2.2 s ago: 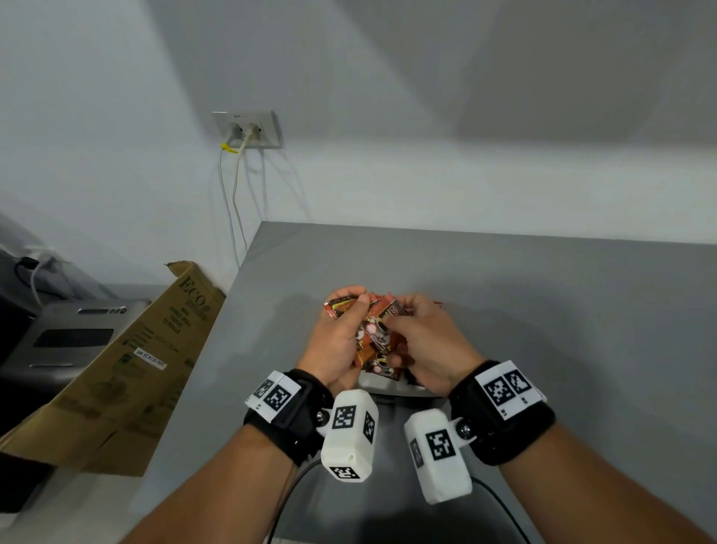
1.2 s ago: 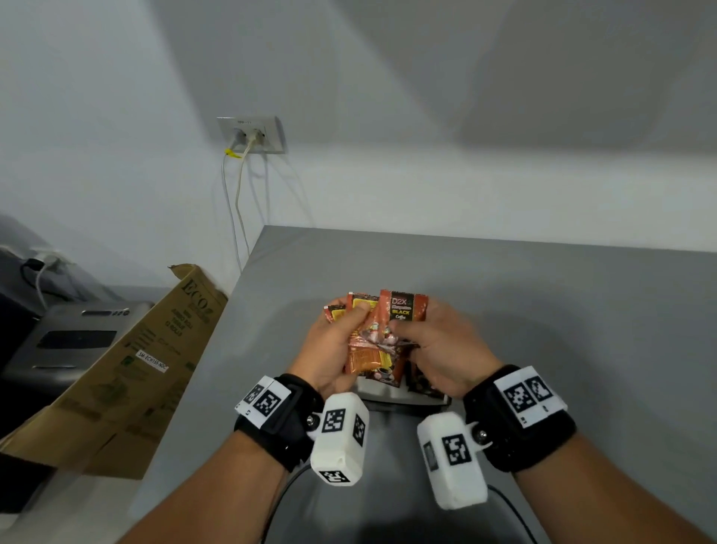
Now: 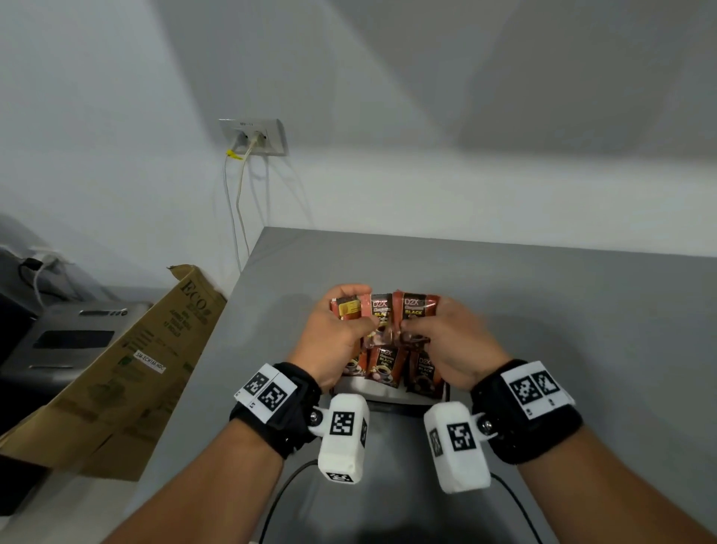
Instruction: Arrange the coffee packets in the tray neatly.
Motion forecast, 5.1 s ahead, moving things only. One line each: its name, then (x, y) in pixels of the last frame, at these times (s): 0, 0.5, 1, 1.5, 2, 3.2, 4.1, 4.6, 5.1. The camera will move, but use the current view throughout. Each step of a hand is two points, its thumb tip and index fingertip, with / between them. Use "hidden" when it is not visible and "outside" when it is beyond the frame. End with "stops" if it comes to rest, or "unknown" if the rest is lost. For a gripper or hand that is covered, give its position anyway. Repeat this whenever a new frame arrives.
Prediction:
bunch of orange-and-black coffee packets: (383, 317) (376, 328) (366, 340) (375, 326) (385, 315) (376, 328) (396, 317) (389, 316) (375, 326)
left hand: (376, 326)/(371, 295) (369, 320)/(367, 292) (372, 310)/(367, 308) (355, 320)/(368, 307) (375, 324)/(371, 311) (362, 316)/(359, 300) (351, 327)/(348, 302) (363, 332)/(373, 306) (385, 313)/(409, 309)
right hand: (398, 326)/(386, 312) (391, 330)/(380, 314) (386, 354)/(380, 348) (396, 330)/(389, 311) (393, 313)/(387, 294) (388, 330)/(376, 316) (431, 311)/(422, 302) (409, 321)/(400, 303) (381, 318)/(388, 283)

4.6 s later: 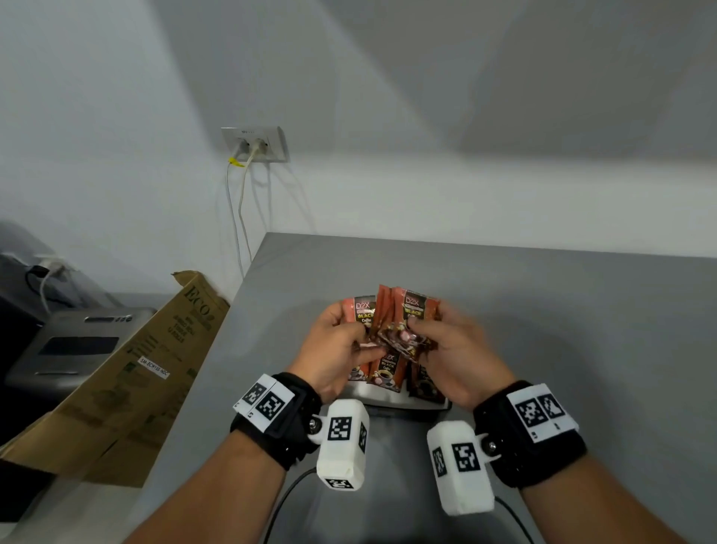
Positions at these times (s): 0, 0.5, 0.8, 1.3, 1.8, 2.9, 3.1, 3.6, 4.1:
bunch of orange-and-black coffee packets: (390, 321) (376, 331) (374, 329) (372, 334) (368, 331) (308, 349) (322, 350) (313, 345) (321, 353)
left hand: (364, 337)/(374, 311) (385, 317)/(409, 314) (387, 351)/(410, 330) (400, 348)/(398, 302) (389, 336)/(382, 295) (317, 352)/(309, 314) (338, 364)/(324, 319) (321, 341)/(319, 317) (332, 360)/(323, 328)
right hand: (410, 326)/(400, 308) (381, 323)/(388, 288) (372, 379)/(375, 275) (363, 376)/(355, 307) (373, 325)/(370, 287) (372, 353)/(357, 349) (362, 338)/(354, 331) (379, 358)/(366, 358) (370, 360)/(362, 360)

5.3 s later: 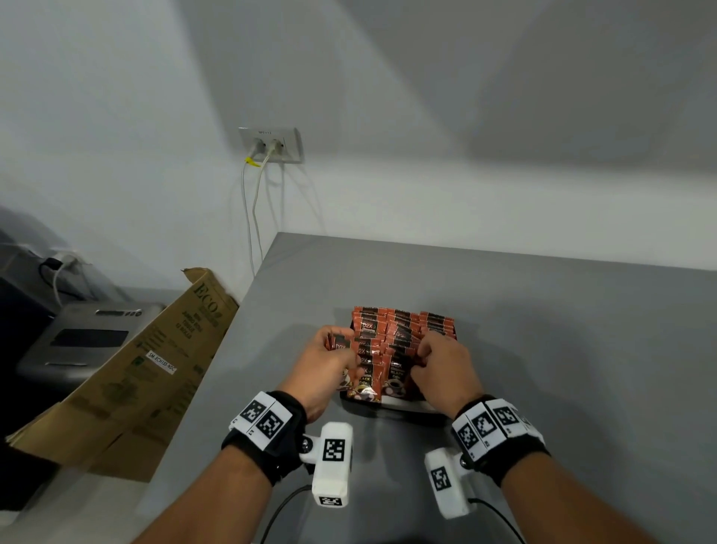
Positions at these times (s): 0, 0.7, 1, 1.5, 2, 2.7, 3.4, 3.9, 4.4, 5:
bunch of orange-and-black coffee packets: (342, 353) (353, 351) (361, 355) (374, 343) (368, 355) (383, 347) hidden hidden hidden hidden
left hand: (353, 371)/(356, 338) (357, 354)/(361, 327) (370, 362)/(369, 330) (402, 353)/(393, 327) (375, 369)/(385, 341) (403, 356)/(404, 335) (359, 361)/(368, 356) (376, 356)/(383, 336) (378, 350)/(375, 320) (377, 346)/(377, 315)
right hand: (418, 369)/(417, 359) (427, 366)/(423, 361) (415, 373)/(407, 366) (428, 342)/(427, 339) (455, 377)/(449, 372) (444, 349)/(441, 339) (449, 381)/(448, 376) (427, 373)/(427, 344) (396, 369)/(403, 332) (390, 360)/(401, 324)

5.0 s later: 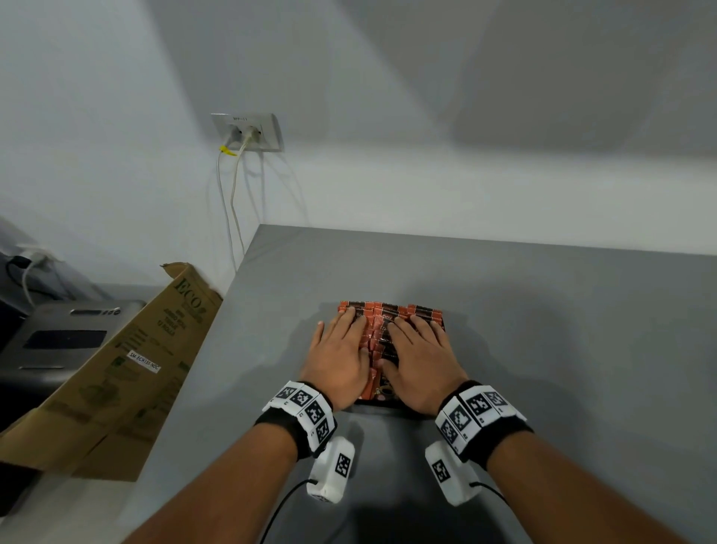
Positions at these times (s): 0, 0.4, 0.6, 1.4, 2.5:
left hand: (364, 343)/(363, 310) (367, 336)/(364, 300) (367, 334)/(364, 298) (374, 343)/(360, 307) (334, 349)/(349, 340)
right hand: (378, 356)/(388, 319) (378, 348)/(390, 310) (376, 344)/(389, 306) (401, 351)/(421, 312) (451, 349)/(436, 349)

